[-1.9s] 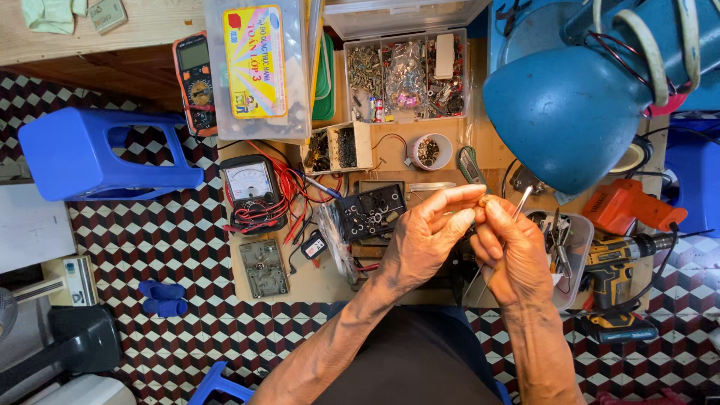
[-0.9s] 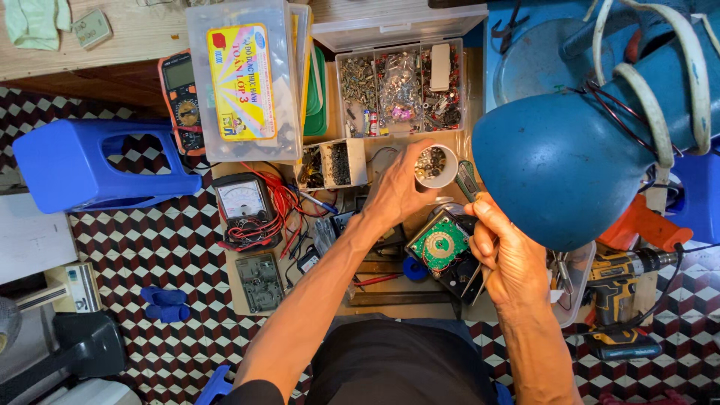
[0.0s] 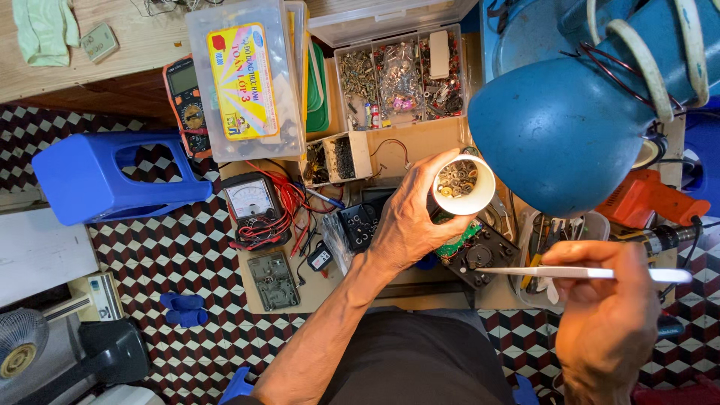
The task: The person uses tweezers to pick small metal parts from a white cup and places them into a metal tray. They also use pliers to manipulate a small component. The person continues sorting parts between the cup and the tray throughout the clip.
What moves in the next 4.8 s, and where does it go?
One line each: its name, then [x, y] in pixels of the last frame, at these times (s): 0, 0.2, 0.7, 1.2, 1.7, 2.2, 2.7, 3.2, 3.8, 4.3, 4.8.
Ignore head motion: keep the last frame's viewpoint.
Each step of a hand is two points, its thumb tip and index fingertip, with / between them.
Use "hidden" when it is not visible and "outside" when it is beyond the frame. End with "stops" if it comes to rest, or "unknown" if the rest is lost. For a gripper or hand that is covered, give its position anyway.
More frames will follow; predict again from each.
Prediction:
white cup of small metal parts: [461, 187] [462, 187] [452, 185] [439, 168] [443, 172] [442, 172] [451, 178] [454, 181] [458, 183] stops
metal tweezers: [583, 272] [597, 271] [570, 254] [581, 244] [575, 240] [572, 238] [535, 240] [508, 207] [490, 198] stops
left hand: [473, 216]/[454, 151] [474, 217]/[453, 151] [468, 212]/[436, 155] [462, 187]/[422, 141] [459, 193]/[429, 140] [459, 194]/[430, 142] [463, 203]/[438, 148] [466, 203]/[441, 150] [465, 210]/[444, 153] [467, 209]/[448, 153] [472, 210]/[450, 154]
right hand: [634, 248]/[570, 253] [649, 267]/[595, 267] [561, 245]/[572, 235] [581, 241]/[582, 232] [579, 234]/[585, 227] [575, 233]/[570, 230] [524, 233]/[545, 225] [497, 210]/[510, 198] [484, 200]/[496, 195] [480, 198]/[489, 193] [476, 197]/[484, 193]

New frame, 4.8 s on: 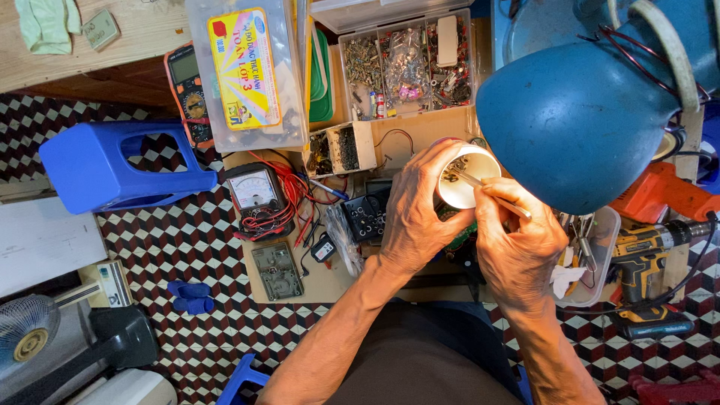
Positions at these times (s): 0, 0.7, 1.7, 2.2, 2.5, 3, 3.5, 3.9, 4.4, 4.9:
metal tweezers: [493, 194] [494, 198] [493, 187] [491, 184] [494, 196] [491, 195] [490, 204] [500, 203] [507, 200] [503, 194]
right hand: [482, 190]/[491, 186] [483, 197]/[492, 191] [480, 181]/[486, 179] [480, 177]/[482, 171] [479, 190]/[486, 188] [476, 190]/[481, 182] [478, 203]/[485, 194] [489, 202]/[506, 197] [497, 198]/[514, 201] [488, 185]/[498, 185]

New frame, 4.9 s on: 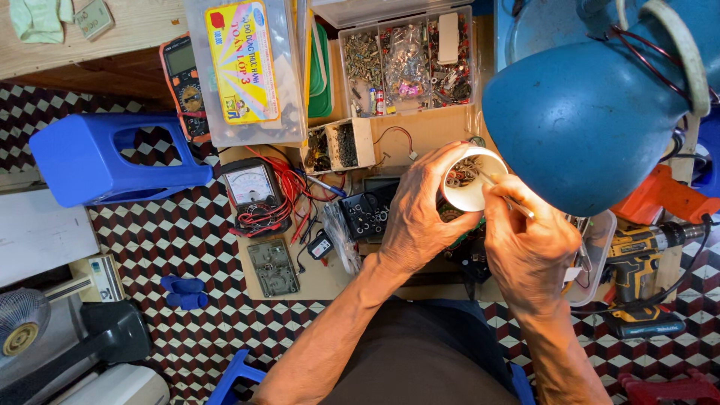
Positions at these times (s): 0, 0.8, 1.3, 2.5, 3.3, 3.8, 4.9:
white cup of small metal parts: [471, 180] [474, 180] [474, 180] [447, 134] [440, 136] stops
metal tweezers: [503, 194] [506, 193] [526, 196] [497, 159] [488, 157] [486, 158] [507, 181]
left hand: [480, 208]/[463, 148] [483, 207]/[466, 148] [484, 210]/[463, 147] [454, 155]/[439, 112] [458, 156]/[451, 135] [442, 157]/[439, 138] [433, 131]/[436, 127]
right hand: [488, 184]/[497, 185] [497, 189]/[505, 190] [521, 188]/[534, 188] [539, 157]/[553, 153] [509, 152]/[528, 148] [505, 152]/[512, 164] [550, 191]/[553, 196]

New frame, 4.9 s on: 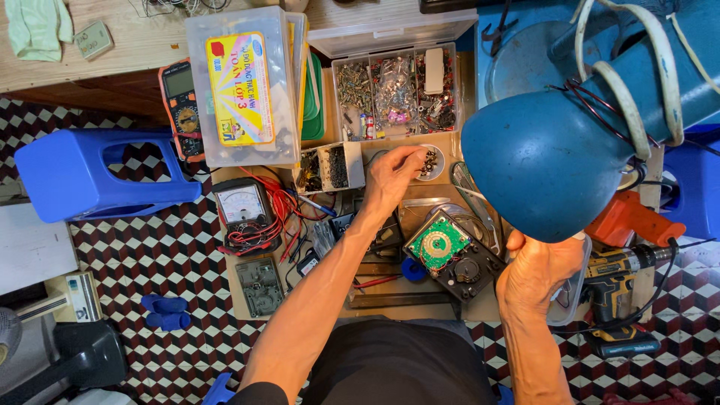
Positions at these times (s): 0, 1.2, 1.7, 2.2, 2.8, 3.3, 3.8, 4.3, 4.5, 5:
white cup of small metal parts: [428, 162] [428, 162] [428, 162] [428, 162] [437, 168] [433, 186] [418, 210] [377, 239] [417, 276] [474, 284]
metal tweezers: [489, 205] [512, 222] [494, 214] hidden hidden [523, 233] [562, 298] [555, 272] [521, 254] hidden
left hand: [420, 155]/[423, 151] [406, 174]/[418, 164] [417, 167]/[422, 162] [407, 186]/[426, 146] [420, 190]/[446, 145] [443, 203]/[419, 156] [441, 218]/[414, 176] [416, 236]/[355, 194] [452, 262]/[379, 220] [485, 286]/[439, 233]
right hand: [529, 215]/[532, 220] [521, 218]/[535, 221] [526, 222]/[539, 225] [534, 217]/[543, 211] [539, 224]/[542, 223] [533, 234]/[549, 234] [569, 297]/[585, 301] [562, 273]/[566, 262] [525, 258]/[517, 238] [503, 258]/[492, 229]

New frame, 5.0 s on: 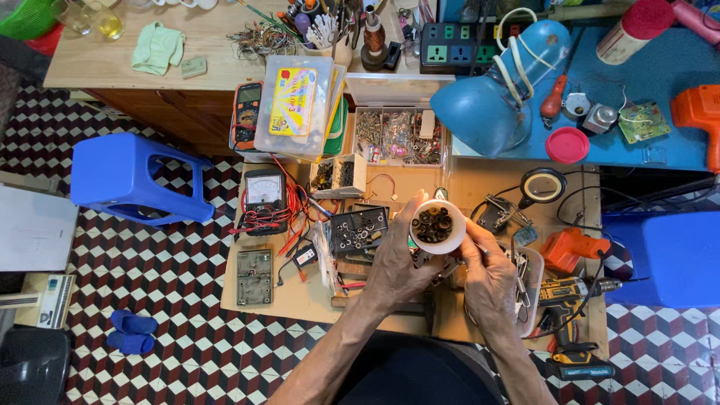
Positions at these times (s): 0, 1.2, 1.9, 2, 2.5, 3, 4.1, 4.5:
white cup of small metal parts: [436, 227] [414, 165] [425, 178] [420, 183] stops
metal tweezers: hidden [491, 232] [510, 243] [509, 239] [518, 233] [537, 242] [480, 215] [492, 204]
left hand: [449, 255]/[416, 195] [421, 200]/[397, 152] [429, 203]/[418, 170] [430, 208]/[412, 166] [380, 190]/[384, 194] [376, 196]/[382, 200] [442, 201]/[446, 169] [451, 202]/[446, 170]
right hand: [464, 239]/[458, 219] [500, 232]/[493, 229] [522, 240]/[514, 240] [521, 236]/[514, 238] [532, 228]/[520, 232] [539, 232]/[523, 238] [451, 206]/[458, 194] [465, 195]/[459, 198]

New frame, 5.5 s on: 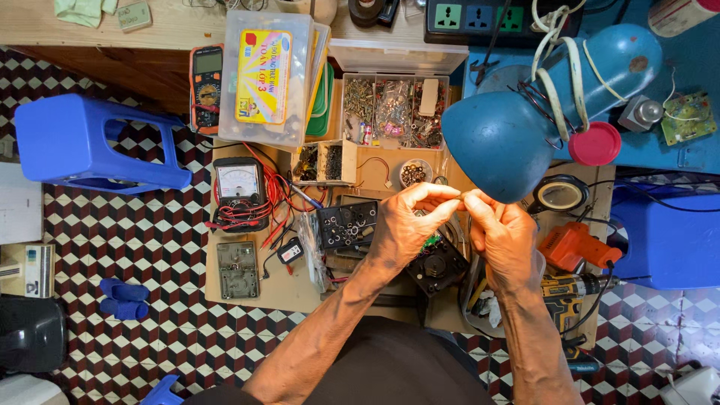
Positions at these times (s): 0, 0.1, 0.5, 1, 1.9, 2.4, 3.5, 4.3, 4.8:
metal tweezers: [498, 214] [497, 214] [493, 214] [494, 216] [496, 219] [482, 221] hidden [547, 297] [520, 280]
tiny metal component: [462, 195] [461, 195] [455, 200] [456, 200] [453, 195] [448, 195] [427, 206] [363, 190] [355, 192]
left hand: [453, 205]/[454, 193] [453, 204]/[454, 189] [452, 207]/[449, 182] [449, 211]/[450, 198] [442, 204]/[445, 194] [440, 206]/[443, 195] [413, 212]/[420, 204] [350, 197]/[351, 188] [346, 203]/[350, 194]
right hand: [472, 198]/[464, 205] [471, 197]/[461, 205] [465, 201]/[459, 201] [468, 205]/[462, 202] [469, 206]/[462, 196] [455, 211]/[451, 197] [434, 211]/[429, 211] [597, 294]/[569, 287] [543, 305]/[540, 302]

